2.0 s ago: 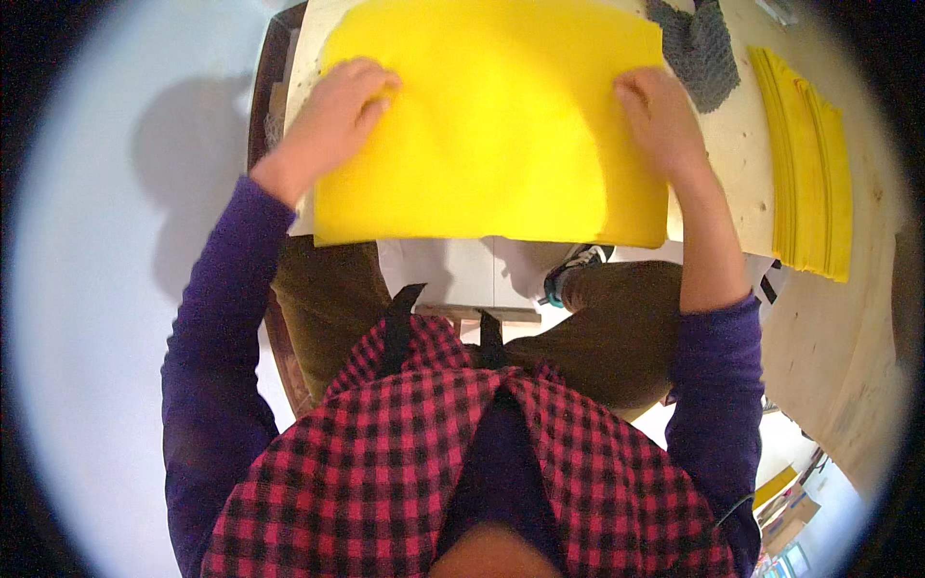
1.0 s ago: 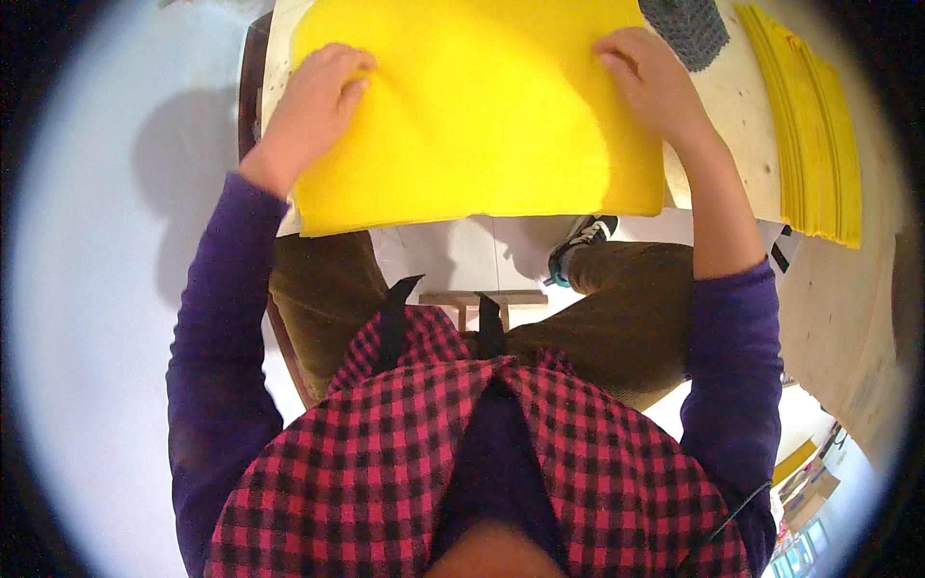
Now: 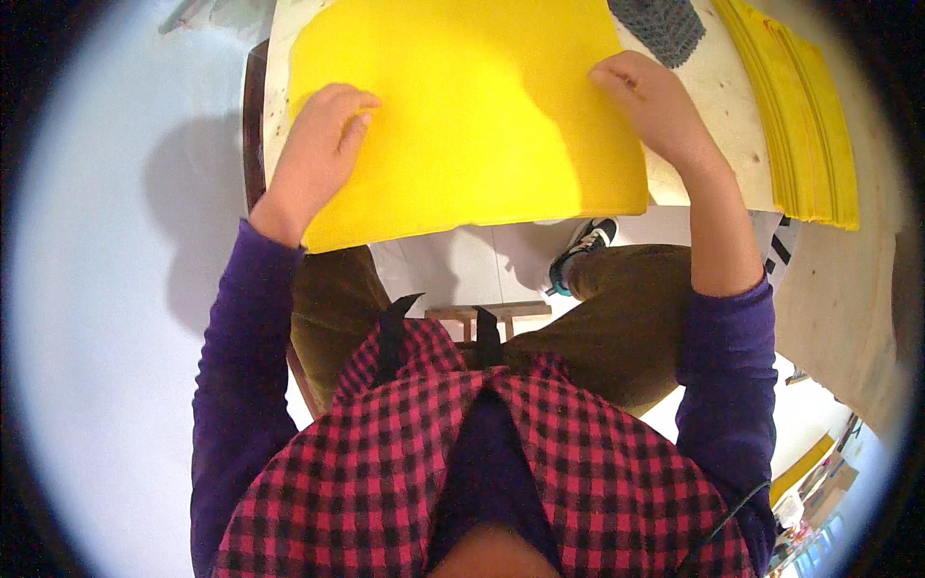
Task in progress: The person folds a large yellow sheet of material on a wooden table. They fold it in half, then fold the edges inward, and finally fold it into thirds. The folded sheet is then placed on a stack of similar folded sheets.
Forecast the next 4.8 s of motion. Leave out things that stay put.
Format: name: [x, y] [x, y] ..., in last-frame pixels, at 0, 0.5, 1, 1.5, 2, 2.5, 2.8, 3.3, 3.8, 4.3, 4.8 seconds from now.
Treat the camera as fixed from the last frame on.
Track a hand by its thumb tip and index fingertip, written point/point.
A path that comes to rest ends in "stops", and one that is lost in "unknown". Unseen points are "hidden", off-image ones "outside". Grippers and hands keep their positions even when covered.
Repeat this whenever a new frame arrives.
large yellow fabric sheets: [465, 98] [464, 95] [464, 94] [460, 91] [455, 81] [452, 82] [443, 87] [444, 87] [433, 93] [432, 90] [440, 85]
left hand: [358, 113]/[364, 96] [335, 92]/[343, 77] [345, 92]/[354, 79] [340, 150]/[348, 125] [332, 144]/[343, 120] [328, 144]/[342, 117] [297, 140]/[308, 112] [314, 176]/[319, 146] [246, 152]/[268, 118] [246, 130]/[288, 95] [271, 125]/[306, 98]
right hand: [601, 76]/[602, 72] [596, 66]/[600, 60] [595, 80]/[594, 77] [630, 125]/[624, 109] [616, 121]/[619, 115] [621, 126]/[620, 119] [634, 95]/[632, 81] [638, 104]/[635, 89] [637, 90]/[637, 70] [637, 79]/[629, 62] [643, 86]/[638, 68]

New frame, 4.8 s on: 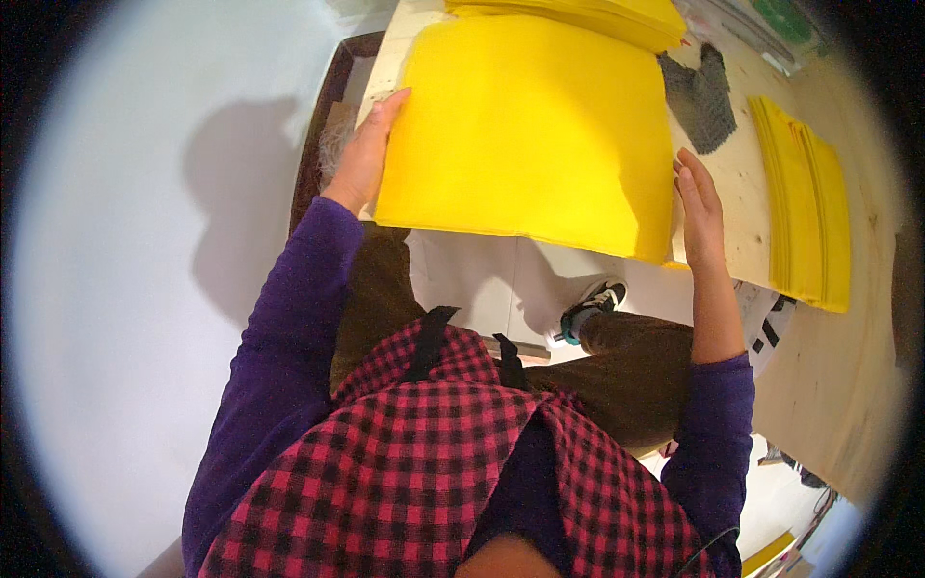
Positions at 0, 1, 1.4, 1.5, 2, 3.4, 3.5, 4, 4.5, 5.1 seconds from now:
large yellow fabric sheets: [532, 124] [547, 128] [554, 126] [555, 127] [556, 127] [570, 124] [571, 123] [573, 122] [571, 122] [564, 122]
left hand: [380, 103]/[412, 94] [520, 160]/[543, 140] [516, 162]/[539, 142] [516, 162]/[538, 142] [512, 162]/[535, 144] [571, 203]/[587, 166] [572, 208]/[587, 167] [579, 215]/[592, 169] [575, 193]/[588, 165] [572, 184]/[582, 167]
right hand: [684, 167]/[682, 153] [659, 204]/[661, 193] [657, 197]/[662, 193] [657, 198]/[663, 193] [657, 203]/[661, 198] [657, 233]/[662, 192] [659, 229]/[662, 191] [657, 206]/[661, 196] [666, 169]/[668, 166] [689, 124]/[695, 127]

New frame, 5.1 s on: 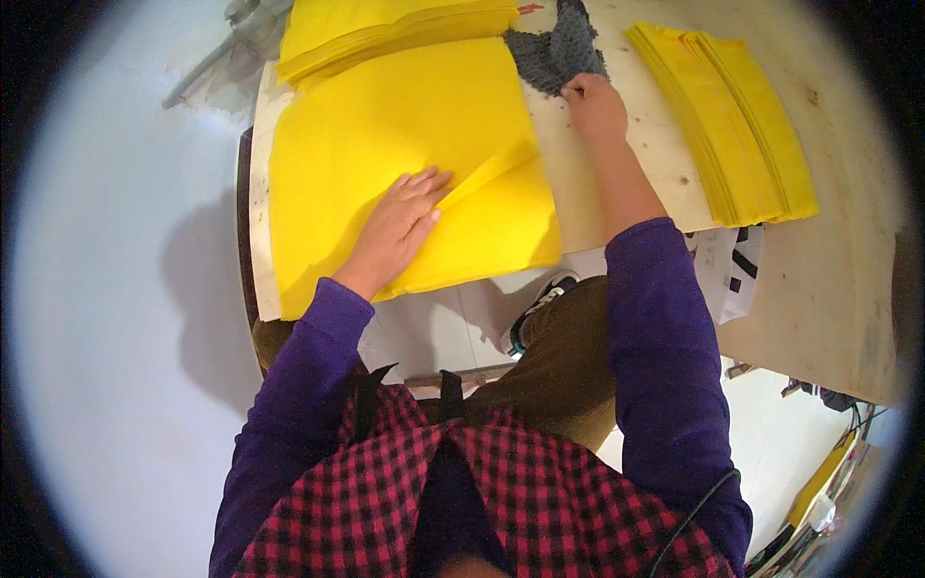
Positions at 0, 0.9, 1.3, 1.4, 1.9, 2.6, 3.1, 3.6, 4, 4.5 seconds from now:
gray knitted cloth: [561, 53] [588, 118] stops
left hand: [436, 214]/[446, 191] [434, 208]/[443, 182] [435, 209]/[444, 185] [436, 209]/[445, 185] [446, 223]/[451, 188] [433, 210]/[443, 193] [436, 213]/[446, 186] [452, 249]/[454, 190] [438, 241]/[448, 195] [435, 241]/[451, 198]
right hand: [563, 89]/[573, 89] [553, 210]/[547, 191] [543, 190]/[549, 188] [542, 187]/[549, 185] [534, 168]/[541, 165] [553, 218]/[548, 200] [544, 196]/[550, 188] [529, 165]/[540, 162] [521, 155]/[528, 150] [536, 210]/[528, 174]

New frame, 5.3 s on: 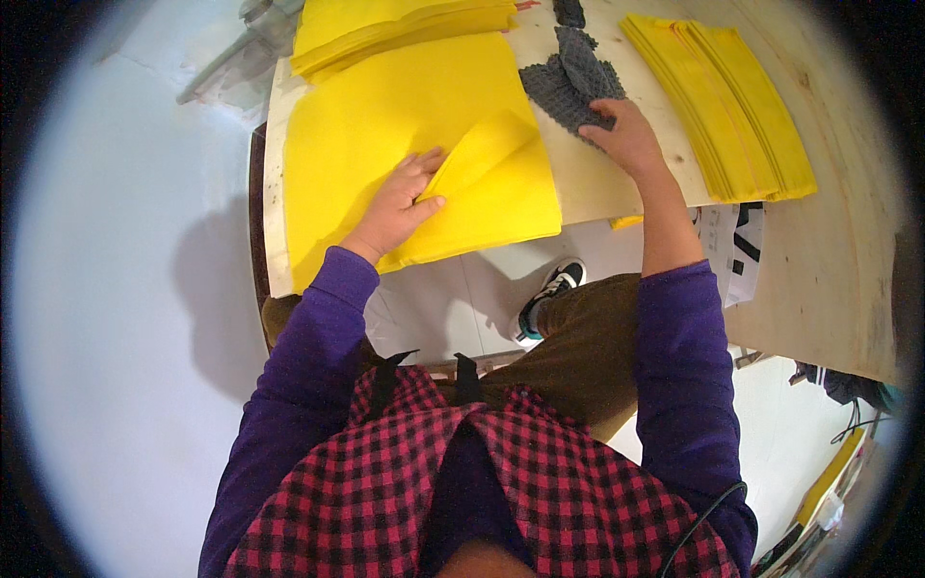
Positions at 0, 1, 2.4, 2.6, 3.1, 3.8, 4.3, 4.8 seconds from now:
left hand: [442, 200]/[450, 170] [441, 196]/[448, 164] [459, 214]/[461, 173] [461, 226]/[460, 171] [448, 203]/[455, 169] [442, 196]/[451, 169] [443, 196]/[452, 165] [448, 202]/[454, 176]
right hand: [584, 116]/[591, 108] [547, 196]/[546, 186] [523, 150]/[528, 154] [515, 142]/[516, 144] [526, 116]/[518, 107] [556, 200]/[549, 185] [545, 188]/[547, 183] [534, 165]/[539, 159]

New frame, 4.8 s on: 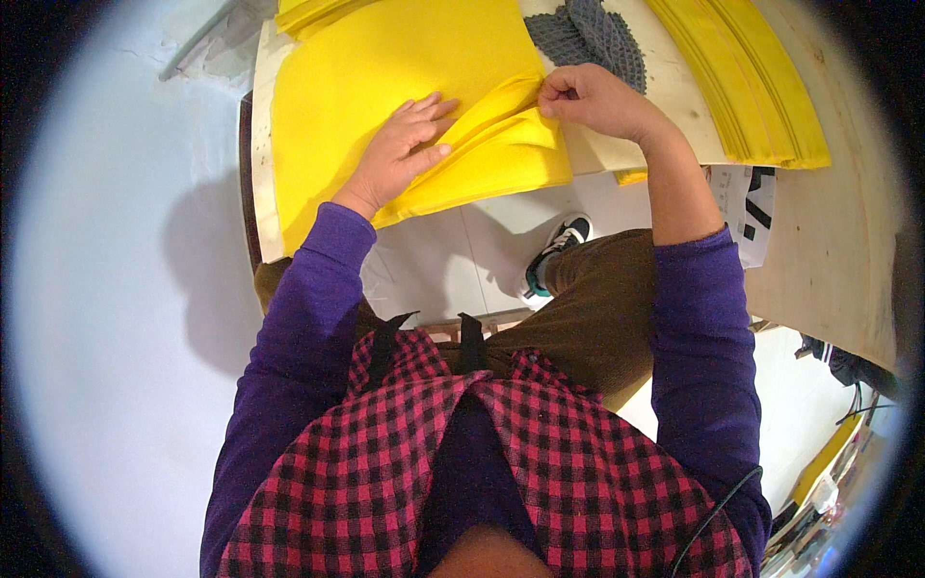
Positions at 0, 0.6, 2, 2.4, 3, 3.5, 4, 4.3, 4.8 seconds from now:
large yellow fabric sheets: [410, 91] [411, 92] [409, 93] [406, 96] [404, 100] [404, 95] [403, 93] [390, 92] [382, 100]
left hand: [449, 150]/[455, 124] [459, 175]/[463, 119] [441, 148]/[447, 131] [442, 150]/[446, 134] [444, 154]/[452, 130] [453, 175]/[460, 125] [442, 169]/[463, 128] [443, 173]/[463, 122] [448, 176]/[456, 134]
right hand: [543, 111]/[548, 106] [540, 104]/[540, 97] [606, 56]/[613, 61] [561, 153]/[555, 132] [550, 125]/[555, 122] [538, 103]/[541, 95] [531, 128]/[529, 49] [516, 130]/[520, 48] [536, 131]/[519, 76]

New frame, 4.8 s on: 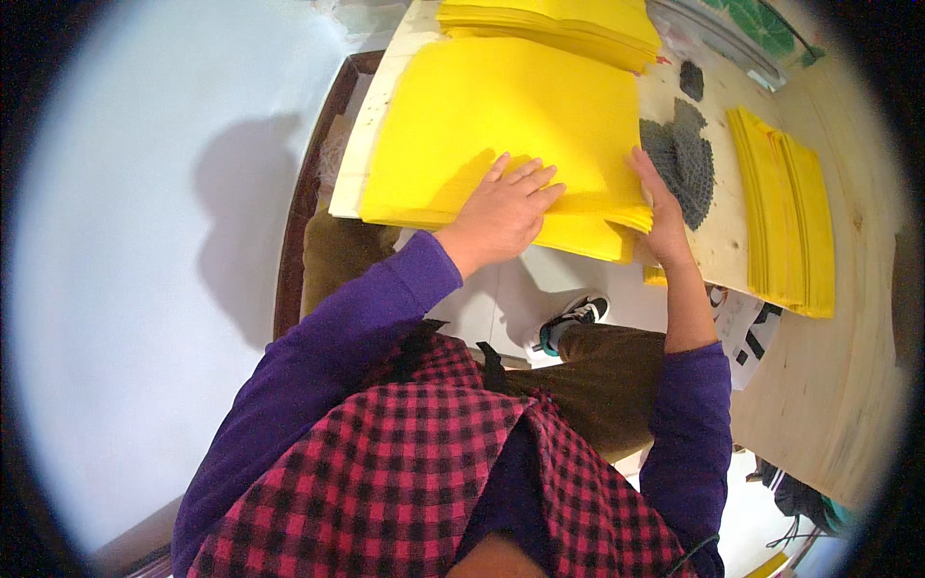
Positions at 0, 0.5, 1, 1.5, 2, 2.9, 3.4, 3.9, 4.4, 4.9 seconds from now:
large yellow fabric sheets: [509, 127] [512, 125] [509, 124] [516, 111] [517, 111] [516, 126] [516, 140] [515, 136] [511, 133] [507, 142]
left hand: [536, 218]/[557, 187] [398, 190]/[404, 159] [381, 157]/[385, 146] [383, 97]/[393, 91] [388, 85]/[396, 90] [396, 104]/[401, 97] [410, 123]/[410, 97] [388, 97]/[406, 96] [396, 106]/[408, 95] [398, 110]/[408, 99]
right hand: [615, 212]/[623, 163] [620, 197]/[612, 180] [628, 185]/[625, 179] [638, 153]/[636, 147] [639, 134]/[634, 136] [635, 131]/[634, 135] [644, 137]/[649, 127] [569, 179]/[582, 129] [558, 144]/[561, 119] [501, 103]/[502, 96]

